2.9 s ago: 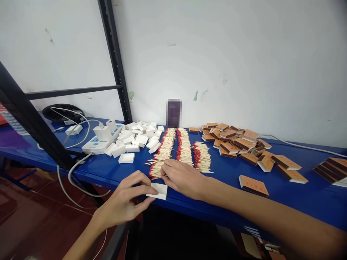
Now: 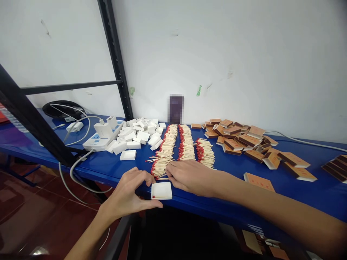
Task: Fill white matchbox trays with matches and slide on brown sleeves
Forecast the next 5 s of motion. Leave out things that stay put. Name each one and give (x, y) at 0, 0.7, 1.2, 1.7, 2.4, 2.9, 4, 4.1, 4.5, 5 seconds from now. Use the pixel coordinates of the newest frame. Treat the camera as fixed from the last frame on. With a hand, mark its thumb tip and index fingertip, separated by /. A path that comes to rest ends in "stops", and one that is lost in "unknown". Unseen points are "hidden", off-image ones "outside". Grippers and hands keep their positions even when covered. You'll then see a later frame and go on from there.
left hand: (162, 204)/(148, 189) (164, 197)/(156, 190) (160, 196)/(159, 188) (158, 201)/(155, 193) (159, 201)/(152, 191) (158, 200)/(150, 187) (157, 202)/(149, 189) (158, 202)/(150, 189) (158, 195)/(154, 183) (159, 195)/(155, 183)
right hand: (170, 178)/(172, 179) (171, 193)/(175, 192) (170, 191)/(176, 196) (169, 176)/(168, 178) (171, 176)/(173, 178) (164, 176)/(169, 181) (167, 176)/(169, 176) (170, 176)/(172, 176) (171, 185)/(174, 186) (170, 176)/(168, 177)

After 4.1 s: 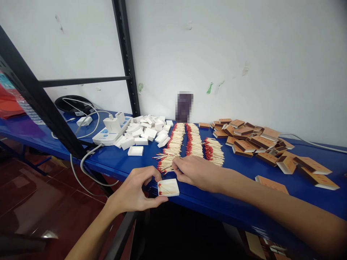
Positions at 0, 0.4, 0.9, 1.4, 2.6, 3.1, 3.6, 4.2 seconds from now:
left hand: (165, 197)/(157, 185) (166, 191)/(161, 179) (166, 191)/(163, 179) (167, 192)/(167, 181) (164, 200)/(156, 189) (165, 198)/(156, 189) (165, 195)/(157, 187) (165, 191)/(155, 184)
right hand: (177, 173)/(179, 174) (179, 182)/(182, 183) (178, 173)/(176, 174) (176, 169)/(179, 172) (171, 174)/(170, 175) (172, 172)/(172, 174) stops

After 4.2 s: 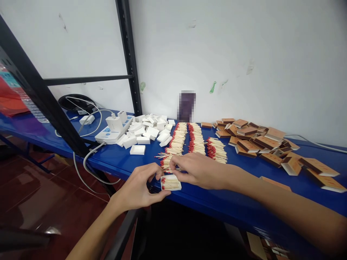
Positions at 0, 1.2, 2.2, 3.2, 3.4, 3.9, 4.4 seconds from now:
left hand: (167, 190)/(157, 183) (168, 190)/(167, 178) (167, 197)/(169, 189) (167, 196)/(166, 187) (167, 196)/(165, 187) (167, 192)/(162, 180) (168, 196)/(169, 189)
right hand: (174, 172)/(176, 174) (180, 173)/(180, 176) (176, 172)/(178, 174) (178, 172)/(182, 173) (178, 173)/(181, 173) (175, 181)/(177, 181) (174, 174)/(174, 175)

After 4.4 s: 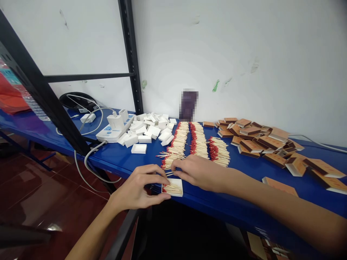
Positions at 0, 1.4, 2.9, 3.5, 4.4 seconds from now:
left hand: (170, 196)/(171, 188) (168, 192)/(168, 178) (166, 193)/(164, 180) (168, 189)/(165, 176) (167, 194)/(165, 180)
right hand: (176, 173)/(176, 174) (175, 167)/(175, 166) (173, 171)/(172, 174) (176, 173)/(176, 174) (173, 169)/(175, 172)

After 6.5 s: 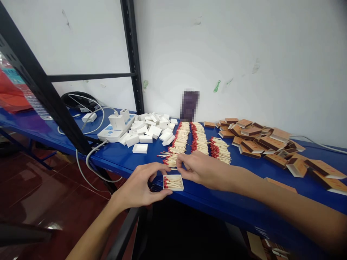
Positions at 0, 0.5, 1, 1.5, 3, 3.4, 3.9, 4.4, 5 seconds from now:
left hand: (169, 191)/(170, 173) (171, 191)/(170, 179) (172, 191)/(171, 182) (171, 193)/(171, 183) (171, 190)/(172, 181) (171, 191)/(172, 181) (171, 191)/(172, 180) (171, 191)/(172, 181) (170, 190)/(170, 173)
right hand: (180, 172)/(181, 174) (180, 180)/(182, 182) (179, 171)/(179, 174) (176, 169)/(176, 175) (177, 169)/(176, 172) (176, 169)/(174, 172) (175, 168)/(172, 172) (176, 169)/(175, 174) (178, 181)/(179, 182)

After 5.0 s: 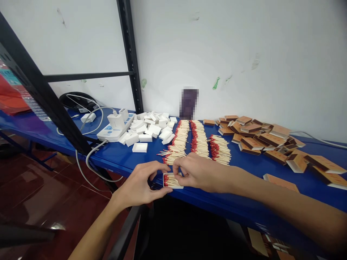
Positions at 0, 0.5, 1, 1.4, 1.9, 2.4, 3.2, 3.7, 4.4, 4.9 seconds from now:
white matchbox tray: (173, 181) (174, 181) (174, 181) (173, 182) (174, 183) (173, 181) (178, 184) (197, 181) stops
left hand: (170, 188)/(171, 172) (171, 189)/(172, 177) (171, 189)/(171, 178) (171, 190)/(171, 179) (171, 191)/(171, 180) (171, 189)/(169, 172) (176, 194)/(178, 182) (192, 187)/(196, 181) (191, 189)/(193, 176) (193, 190)/(192, 169)
right hand: (179, 179)/(179, 180) (178, 166)/(176, 171) (178, 166)/(175, 171) (179, 169)/(180, 172) (184, 172)/(186, 175) (183, 180)/(187, 183) (198, 166)/(200, 172) (210, 173)/(206, 175) (210, 172)/(211, 176) (209, 179)/(214, 184)

